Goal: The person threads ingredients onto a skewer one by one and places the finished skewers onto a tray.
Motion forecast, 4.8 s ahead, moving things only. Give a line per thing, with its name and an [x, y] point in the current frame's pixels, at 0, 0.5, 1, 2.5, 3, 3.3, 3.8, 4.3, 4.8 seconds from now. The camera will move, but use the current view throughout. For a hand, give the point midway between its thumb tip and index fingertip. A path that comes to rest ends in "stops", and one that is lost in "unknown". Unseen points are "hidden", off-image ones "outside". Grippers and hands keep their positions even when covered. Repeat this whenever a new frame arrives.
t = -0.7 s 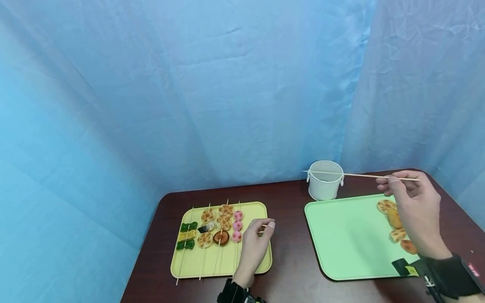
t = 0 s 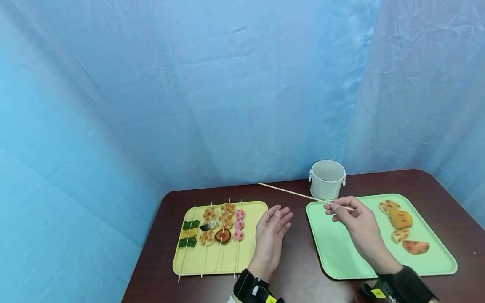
wooden skewer: [305, 196] [301, 214] [298, 219] [278, 213] [280, 214] [280, 215] [283, 217] [291, 224] [299, 234]
orange-brown chicken wing piece: [415, 247] [415, 247] [415, 247] [415, 247] [412, 244] [413, 243] [385, 219] [351, 209] [334, 204]
left hand: [280, 208] [286, 211] [287, 213] [279, 222] [280, 224] [281, 225] [283, 227] [288, 233] [296, 241]
right hand: [333, 205] [314, 216] [310, 220] [410, 245] [410, 251] [412, 250] [374, 218] [350, 204] [337, 200]

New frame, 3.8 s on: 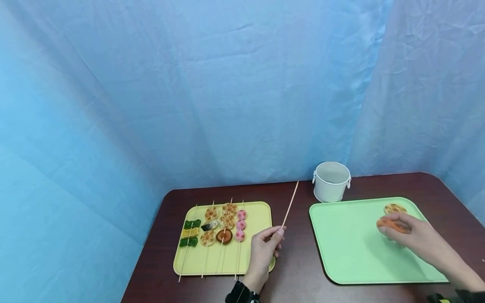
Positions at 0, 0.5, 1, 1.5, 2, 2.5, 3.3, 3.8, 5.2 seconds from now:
wooden skewer: [286, 219] [293, 227] [302, 236] [302, 237] [302, 237] [301, 237] [305, 231] [305, 225] [294, 221]
orange-brown chicken wing piece: [393, 225] [357, 214] [340, 208] [335, 206] [334, 205] [332, 204] [310, 218] [301, 226] [288, 227]
left hand: [286, 229] [291, 236] [298, 244] [298, 246] [296, 245] [297, 246] [301, 240] [302, 237] [289, 236]
right hand: [380, 222] [354, 208] [342, 202] [338, 201] [337, 201] [333, 202] [313, 218] [304, 227] [392, 208]

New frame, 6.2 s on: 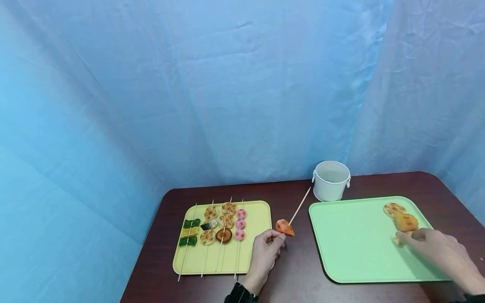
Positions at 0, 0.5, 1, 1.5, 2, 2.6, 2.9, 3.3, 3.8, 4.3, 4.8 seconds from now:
wooden skewer: [292, 221] [290, 221] [291, 222] [295, 226] [299, 230] [303, 235] [304, 236] [304, 237] [304, 237] stops
orange-brown chicken wing piece: [285, 227] [284, 228] [285, 229] [288, 231] [292, 236] [295, 240] [297, 241] [297, 241] [297, 241] stops
half lotus root slice: [401, 240] [404, 242] [382, 224] [357, 216] [339, 211] [336, 205] [336, 204] [335, 204] [336, 204] [333, 207] [325, 213]
left hand: [286, 237] [285, 237] [287, 238] [290, 241] [293, 244] [295, 249] [296, 250] [297, 250] [297, 250] stops
right hand: [406, 240] [404, 241] [377, 218] [353, 209] [341, 204] [339, 201] [339, 201] [339, 201] [339, 201] [336, 202] [326, 208]

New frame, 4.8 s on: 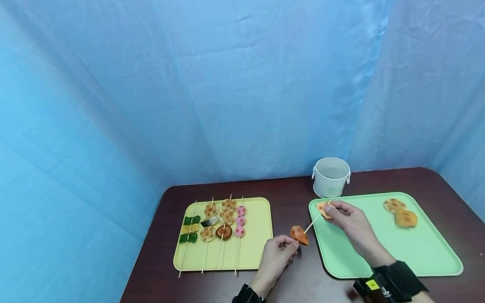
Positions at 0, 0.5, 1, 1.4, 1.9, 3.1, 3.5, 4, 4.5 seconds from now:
wooden skewer: [306, 231] [307, 227] [307, 227] [301, 225] [295, 222] [293, 222] [294, 223] [297, 225] [301, 227]
orange-brown chicken wing piece: [299, 235] [300, 232] [300, 233] [294, 231] [288, 229] [286, 230] [287, 231] [290, 233] [294, 235]
half lotus root slice: [325, 210] [313, 221] [308, 226] [304, 225] [297, 222] [294, 223] [296, 225] [299, 226] [303, 229]
golden fried nugget: [405, 218] [405, 218] [405, 218] [405, 218] hidden [401, 211] [380, 206] [348, 209] [335, 204]
left hand: [300, 244] [302, 241] [302, 241] [296, 240] [289, 238] [288, 238] [289, 239] [292, 241] [295, 244]
right hand: [326, 205] [315, 216] [309, 222] [328, 212] [380, 197] [403, 212] [376, 202] [350, 203] [338, 200]

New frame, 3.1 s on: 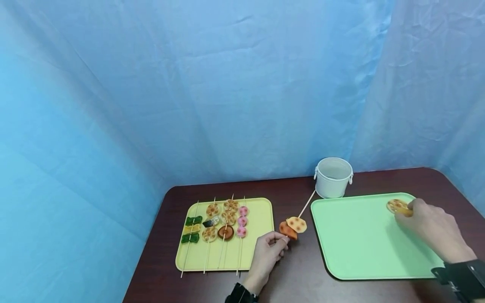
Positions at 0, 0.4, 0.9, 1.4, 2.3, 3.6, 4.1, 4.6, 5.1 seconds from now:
wooden skewer: [295, 223] [296, 224] [299, 226] [303, 228] [306, 233] [306, 228] [304, 227] [300, 225] [298, 225]
orange-brown chicken wing piece: [288, 231] [289, 232] [292, 233] [296, 235] [298, 240] [298, 236] [296, 235] [292, 233] [291, 233]
half lotus root slice: [296, 224] [298, 225] [301, 227] [305, 230] [308, 234] [307, 229] [305, 228] [301, 226] [299, 226]
golden fried nugget: [405, 212] [383, 207] [350, 210] [338, 205] [336, 199] [315, 216] [314, 215] [309, 213] [307, 213]
left hand: [290, 239] [291, 240] [294, 242] [297, 244] [298, 248] [299, 243] [297, 243] [293, 242] [292, 241]
right hand: [407, 213] [379, 203] [352, 203] [340, 200] [339, 194] [319, 209] [342, 204] [392, 193] [390, 203]

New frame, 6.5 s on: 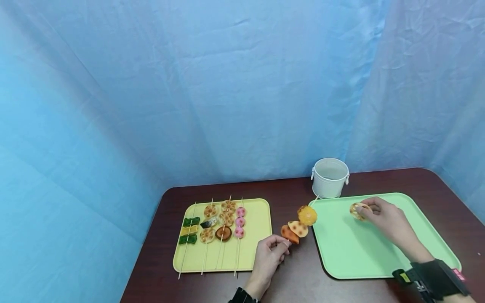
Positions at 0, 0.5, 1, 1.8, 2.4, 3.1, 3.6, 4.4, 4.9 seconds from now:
wooden skewer: [297, 227] [300, 230] [302, 232] [301, 232] [302, 230] [302, 228] [302, 225] [263, 223] hidden
orange-brown chicken wing piece: [289, 235] [292, 237] [294, 239] [294, 238] [293, 236] [291, 235] [292, 234] [259, 230] hidden
half lotus root slice: [299, 228] [301, 231] [303, 234] [303, 233] [302, 230] [300, 230] [301, 228] [264, 221] hidden
golden fried nugget: [307, 215] [311, 219] [314, 221] [314, 221] [312, 218] [310, 219] [310, 215] [267, 207] hidden
round lotus root slice: [359, 210] [339, 208] [334, 197] [327, 202] [321, 206] [318, 205] [316, 201] [268, 193] hidden
left hand: [291, 243] [293, 245] [295, 246] [294, 247] [292, 246] [292, 242] [292, 242] [263, 239] unknown
right hand: [359, 205] [341, 200] [337, 192] [328, 197] [325, 202] [323, 201] [320, 198] [324, 196] unknown

